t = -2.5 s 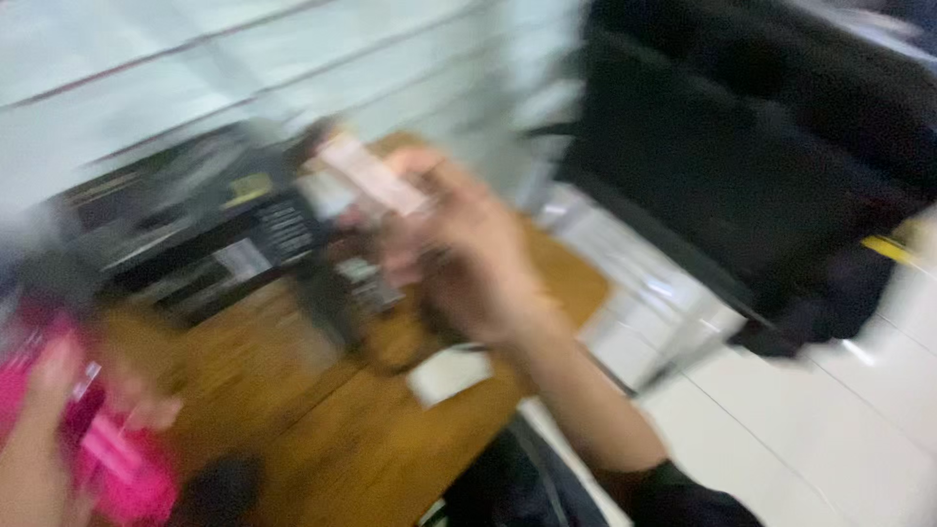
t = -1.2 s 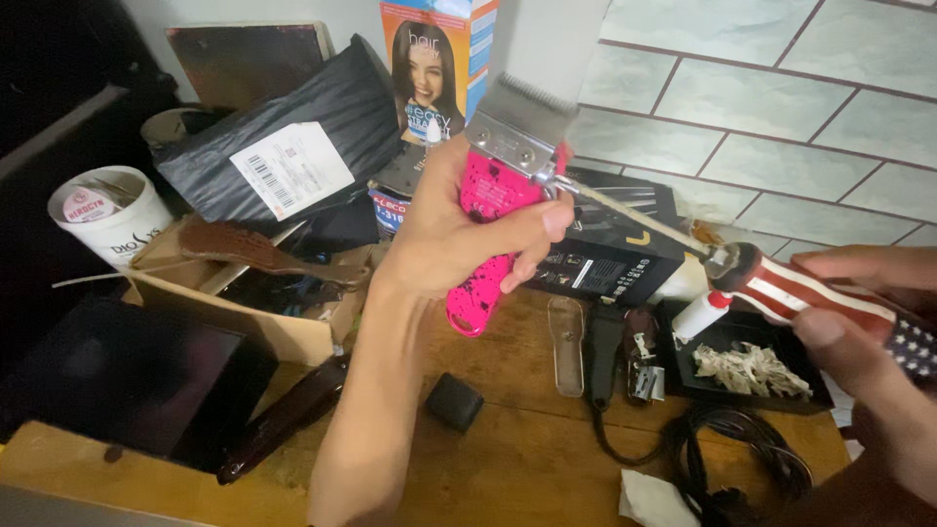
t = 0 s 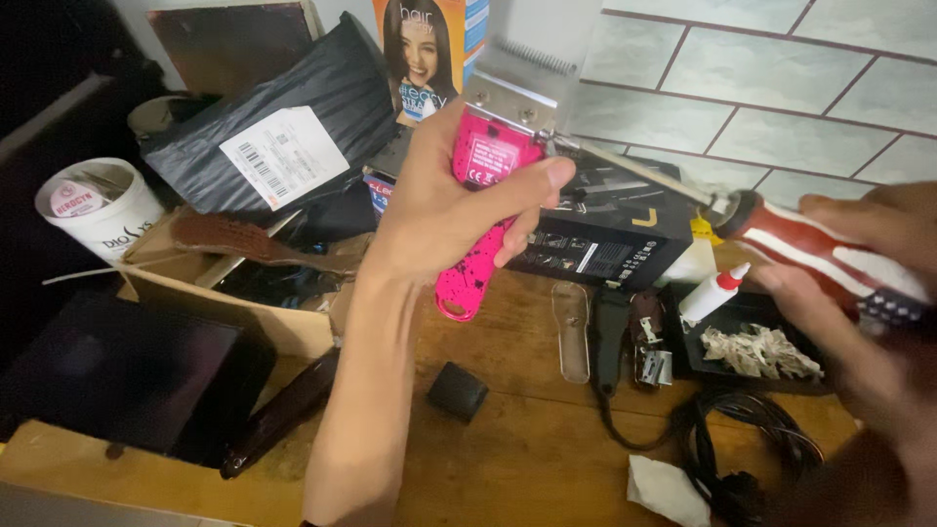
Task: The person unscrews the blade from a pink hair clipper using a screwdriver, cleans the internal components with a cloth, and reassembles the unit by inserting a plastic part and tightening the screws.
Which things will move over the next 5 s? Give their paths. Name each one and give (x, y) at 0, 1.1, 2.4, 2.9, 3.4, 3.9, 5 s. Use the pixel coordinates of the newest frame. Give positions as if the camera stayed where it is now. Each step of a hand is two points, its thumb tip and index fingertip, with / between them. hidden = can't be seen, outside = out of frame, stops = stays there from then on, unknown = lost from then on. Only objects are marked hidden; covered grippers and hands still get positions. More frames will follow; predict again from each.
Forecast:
pink hair clipper: (490, 176) (489, 189) (548, 201) (543, 252) (500, 358) (494, 458) (496, 463)
screwdriver with stars-and-stripes handle: (764, 230) (756, 220) (832, 216) (786, 237) (660, 404) outside outside
left hand: (562, 173)/(543, 144) (559, 176)/(540, 157) (623, 192)/(604, 176) (609, 220)/(591, 210) (553, 327)/(541, 337) (540, 461)/(539, 456) (537, 463)/(535, 461)
right hand: (775, 280)/(795, 228) (922, 259)/(857, 206) outside/(931, 222) outside (677, 452)/(676, 401) outside outside

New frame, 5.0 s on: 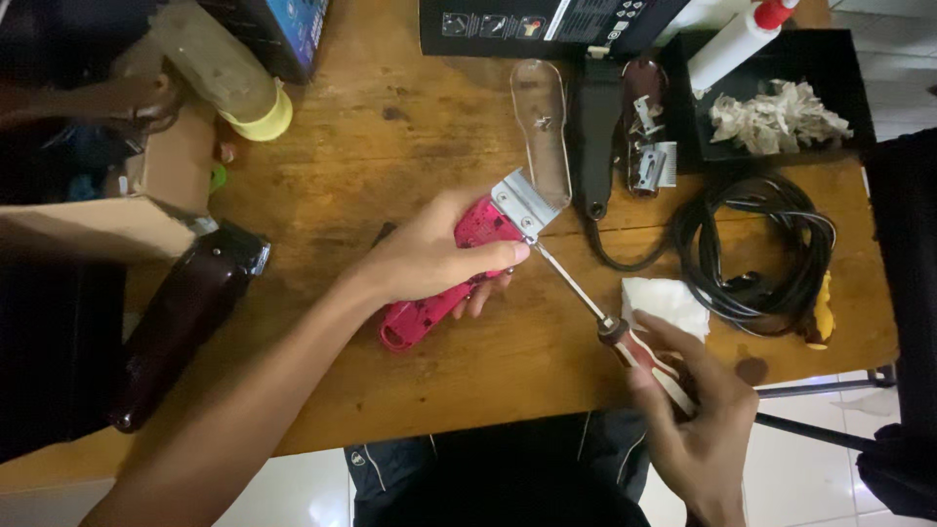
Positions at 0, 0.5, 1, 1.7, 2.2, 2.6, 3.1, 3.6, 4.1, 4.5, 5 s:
screwdriver with stars-and-stripes handle: (622, 340) (625, 327) (615, 330) (621, 323) (622, 318) (625, 307) (617, 313) (612, 312) (606, 313) (608, 313) (618, 318)
left hand: (523, 252)/(518, 245) (521, 245)/(522, 233) (517, 239)/(517, 230) (517, 238)/(515, 230) (519, 238)/(520, 225) (520, 242)/(519, 225) (515, 237)/(521, 217) (515, 238)/(520, 216) (513, 233)/(515, 222) (512, 236)/(515, 221) (518, 246)/(518, 222)
right hand: (628, 369)/(649, 329) (636, 346)/(642, 323) (618, 350)/(645, 328) (615, 345)/(646, 324) (605, 336)/(656, 295) (614, 321)/(652, 281) (603, 324)/(631, 296) (606, 323)/(623, 297) (603, 327)/(616, 300) (607, 330)/(620, 304) (607, 345)/(633, 303)

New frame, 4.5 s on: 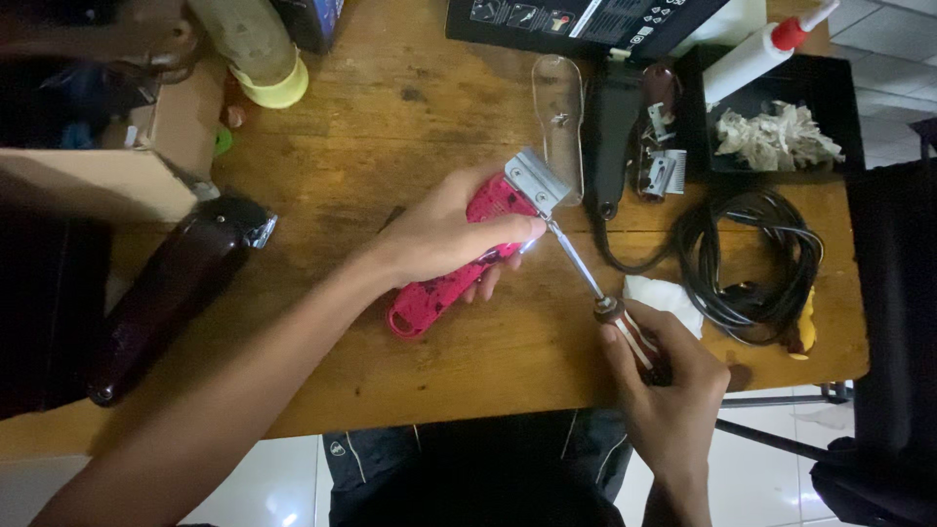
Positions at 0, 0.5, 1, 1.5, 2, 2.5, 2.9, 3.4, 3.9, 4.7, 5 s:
pink hair clipper: (477, 242) (476, 250) (480, 248) (474, 245) (474, 241) (469, 242) (472, 244) (467, 239) (473, 234) (471, 237) (452, 217)
screwdriver with stars-and-stripes handle: (613, 315) (625, 320) (626, 320) (626, 312) (627, 311) (625, 308) (626, 311) (616, 308) (617, 297) (617, 293) (618, 282)
left hand: (535, 229)/(534, 215) (540, 239)/(536, 217) (540, 235)/(541, 210) (538, 238)/(537, 211) (532, 231)/(529, 213) (535, 221)/(534, 210) (533, 224)/(529, 213) (532, 214)/(535, 199) (530, 223)/(533, 153) (533, 233)/(533, 162) (513, 209)/(515, 159)
right hand: (611, 331)/(625, 307) (612, 345)/(641, 306) (658, 345)/(635, 319) (658, 339)/(635, 325) (655, 336)/(643, 315) (643, 329)/(631, 315) (626, 330)/(638, 308) (608, 322)/(635, 296) (601, 315)/(636, 288) (601, 301)/(626, 268) (611, 293)/(634, 260)

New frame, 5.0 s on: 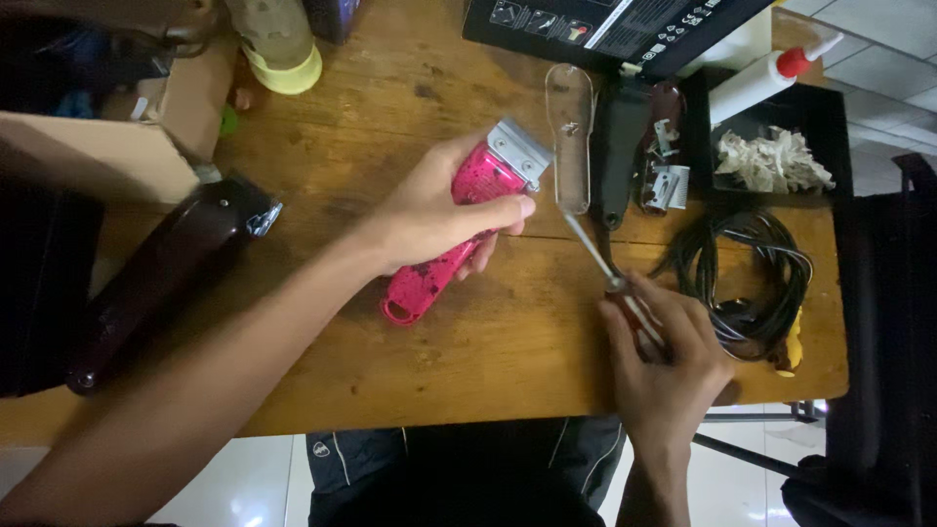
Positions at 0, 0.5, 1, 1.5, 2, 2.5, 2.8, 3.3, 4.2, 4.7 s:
pink hair clipper: (466, 217) (473, 232) (476, 233) (475, 232) (485, 231) stops
screwdriver with stars-and-stripes handle: (622, 293) (597, 286) (606, 289) stops
left hand: (529, 213)/(531, 166) (536, 235)/(545, 184) (531, 239)/(533, 151) (526, 244)/(539, 153) (540, 240)/(554, 153) (537, 242)/(551, 168) (537, 246)/(542, 154) (531, 244)/(543, 163) (541, 242)/(552, 149) (535, 244)/(544, 146)
right hand: (612, 305)/(637, 274) (554, 258)/(567, 232) (551, 230)/(556, 220) (547, 231)/(555, 219) (560, 224)/(556, 222) (550, 232)/(560, 216) (564, 228)/(559, 226) (553, 228)/(559, 217) (566, 224)/(565, 218) (552, 228)/(563, 216)

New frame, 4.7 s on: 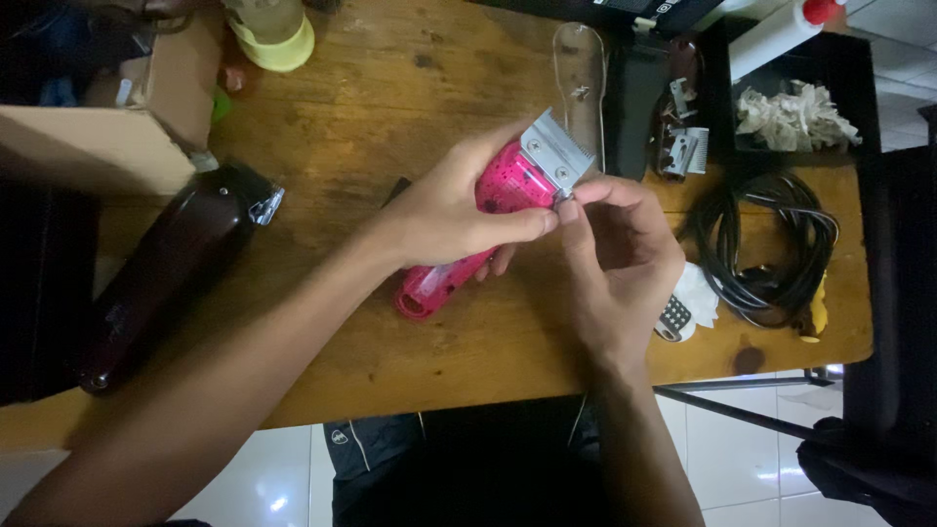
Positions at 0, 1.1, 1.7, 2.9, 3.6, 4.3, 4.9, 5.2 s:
pink hair clipper: (495, 211) (499, 214) (497, 210) (475, 195) (468, 195) (488, 188) (487, 202) (483, 202)
screwdriver with stars-and-stripes handle: (625, 269) (625, 269) (624, 264) (622, 286) (628, 276) (651, 268) (652, 277) (646, 270)
left hand: (550, 226)/(556, 117) (553, 228)/(558, 129) (554, 217)/(558, 116) (527, 216)/(529, 175) (522, 220)/(525, 177) (551, 203)/(565, 153) (544, 222)/(543, 183) (540, 222)/(547, 175)
right hand: (568, 207)/(579, 194) (589, 208)/(577, 207) (607, 265)/(640, 236) (636, 310)/(638, 282) (653, 293)/(631, 281) (658, 299)/(641, 266) (669, 291)/(675, 256) (673, 289)/(648, 286)

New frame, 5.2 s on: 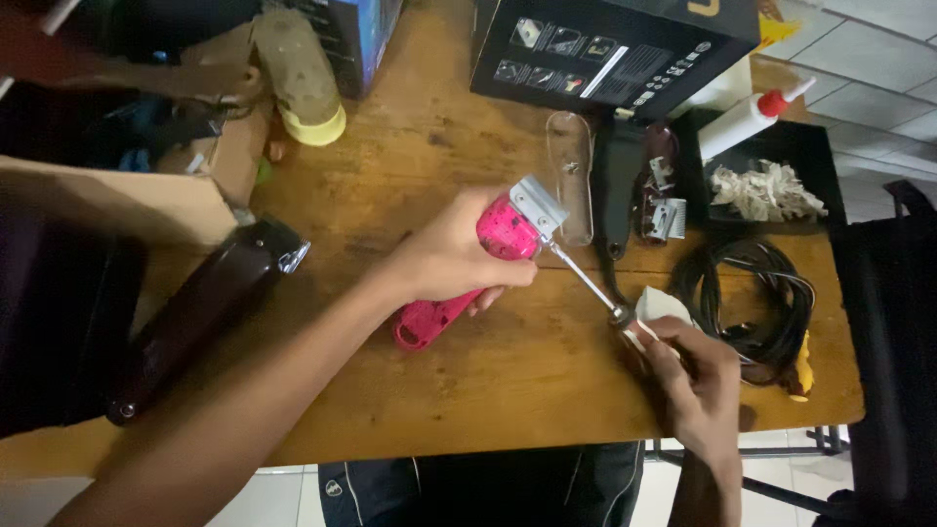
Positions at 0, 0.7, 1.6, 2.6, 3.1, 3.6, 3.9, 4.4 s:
screwdriver with stars-and-stripes handle: (628, 324) (633, 319) (629, 323) (631, 326) (629, 327) (626, 327) (625, 326) (593, 311)
right hand: (653, 342)/(632, 340) (670, 346)/(649, 317) (674, 334)/(638, 324) (634, 356)/(652, 331) (653, 345)/(635, 318) (641, 340)/(633, 311) (609, 346)/(635, 306) (585, 317)/(601, 286)

